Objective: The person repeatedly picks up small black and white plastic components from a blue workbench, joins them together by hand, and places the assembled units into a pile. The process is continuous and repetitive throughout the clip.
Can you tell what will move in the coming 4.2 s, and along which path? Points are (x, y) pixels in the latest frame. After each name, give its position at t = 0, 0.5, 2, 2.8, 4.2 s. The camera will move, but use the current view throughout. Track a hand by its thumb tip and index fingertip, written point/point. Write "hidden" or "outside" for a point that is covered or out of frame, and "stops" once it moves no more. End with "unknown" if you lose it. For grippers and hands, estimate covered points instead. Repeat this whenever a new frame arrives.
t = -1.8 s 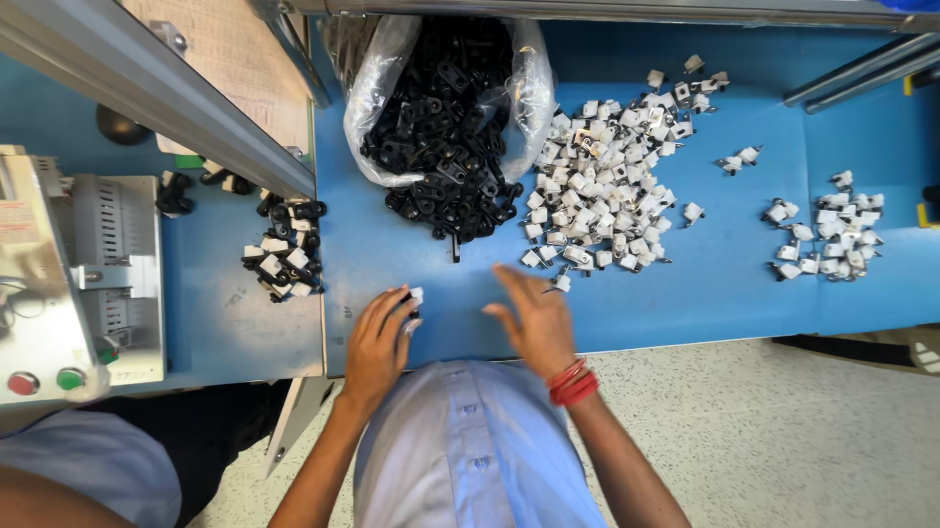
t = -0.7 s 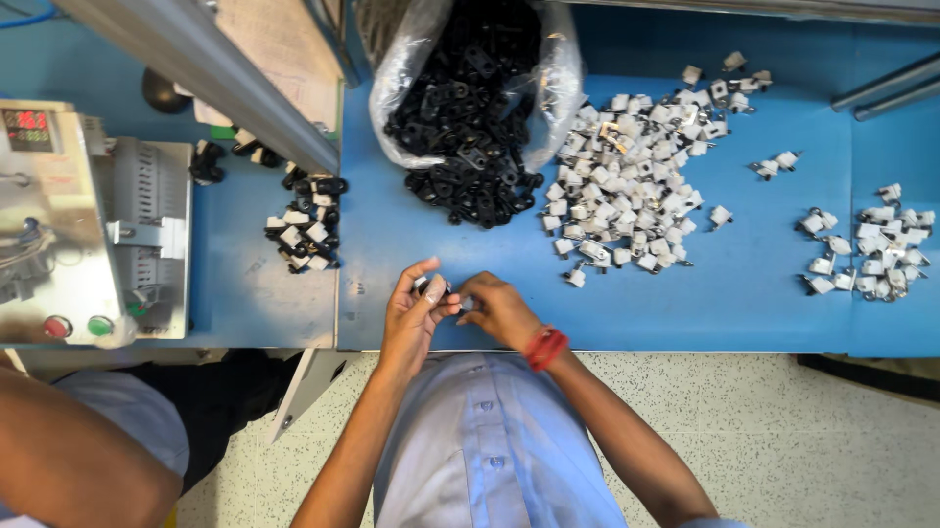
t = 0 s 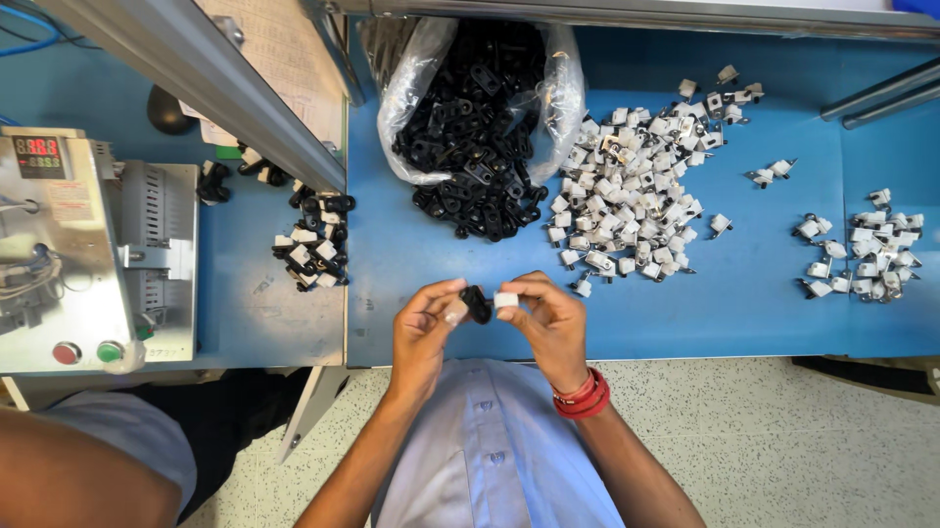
black plastic clip: (476, 304) (506, 372) (527, 295) (508, 303) hidden
white plastic component: (505, 301) (542, 359) (553, 309) (510, 325) (518, 312)
left hand: (464, 309)/(465, 284) (490, 337)/(519, 351) (506, 298)/(514, 296) (470, 313)/(493, 298) (490, 300)/(486, 298)
right hand: (501, 312)/(506, 289) (533, 359)/(522, 352) (538, 308)/(550, 298) (499, 344)/(517, 313) (514, 325)/(511, 297)

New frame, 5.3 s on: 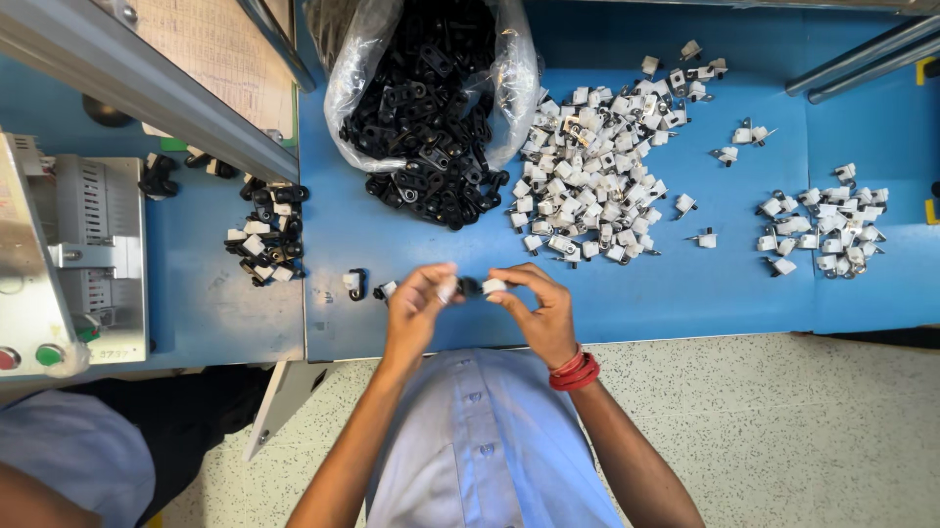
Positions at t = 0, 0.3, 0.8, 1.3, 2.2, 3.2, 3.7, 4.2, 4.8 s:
black plastic clip: (468, 287) (468, 294) (476, 364) (485, 319) (479, 339) (494, 329) (444, 302) (421, 302) (390, 302)
white plastic component: (493, 287) (493, 292) (496, 346) (498, 331) (518, 346) (502, 355) (458, 308) (432, 304) (394, 297)
white plastic component: (533, 242) (533, 242) (533, 242) (533, 242) (533, 242) (533, 242) (533, 242) (523, 283) (520, 282)
left hand: (449, 285)/(452, 269) (469, 308)/(467, 283) (472, 349)/(472, 341) (477, 338)/(486, 313) (469, 340)/(483, 332) (483, 340)/(493, 320) (446, 312)/(452, 288) (466, 226)/(466, 197) (497, 306)/(494, 278)
right hand: (492, 296)/(495, 273) (491, 303)/(496, 275) (501, 351)/(490, 335) (495, 342)/(506, 313) (510, 337)/(531, 326) (495, 368)/(514, 334) (502, 311)/(498, 274) (530, 290)/(517, 273) (513, 290)/(518, 268)

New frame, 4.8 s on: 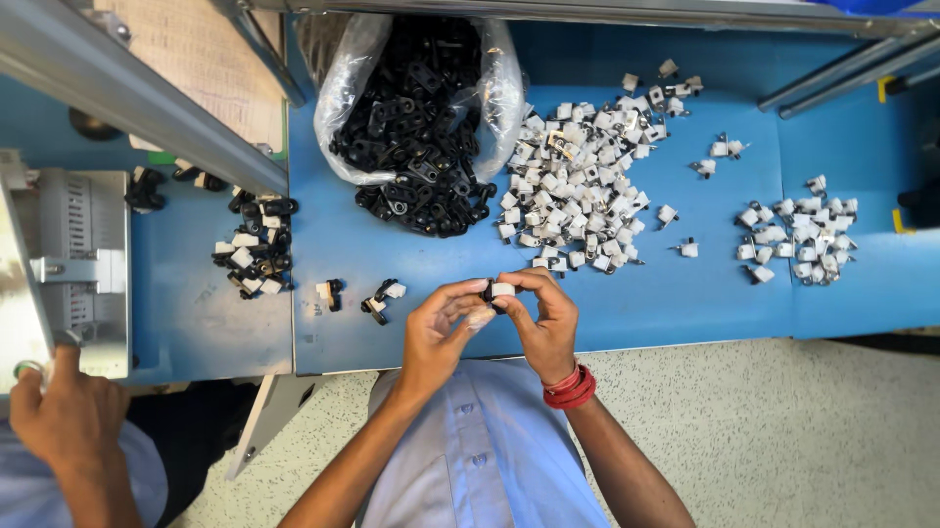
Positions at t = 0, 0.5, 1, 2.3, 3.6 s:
black plastic clip: (488, 293) (463, 354) (471, 308) (476, 314) (478, 313)
white plastic component: (502, 290) (486, 350) (479, 310) (482, 327) (478, 338)
left hand: (482, 314)/(479, 287) (456, 324)/(480, 344) (460, 325)/(462, 313) (459, 317)/(469, 314) (458, 329)/(471, 307)
right hand: (498, 298)/(503, 276) (493, 350)/(482, 338) (485, 319)/(489, 288) (478, 330)/(501, 324) (473, 356)/(488, 324)

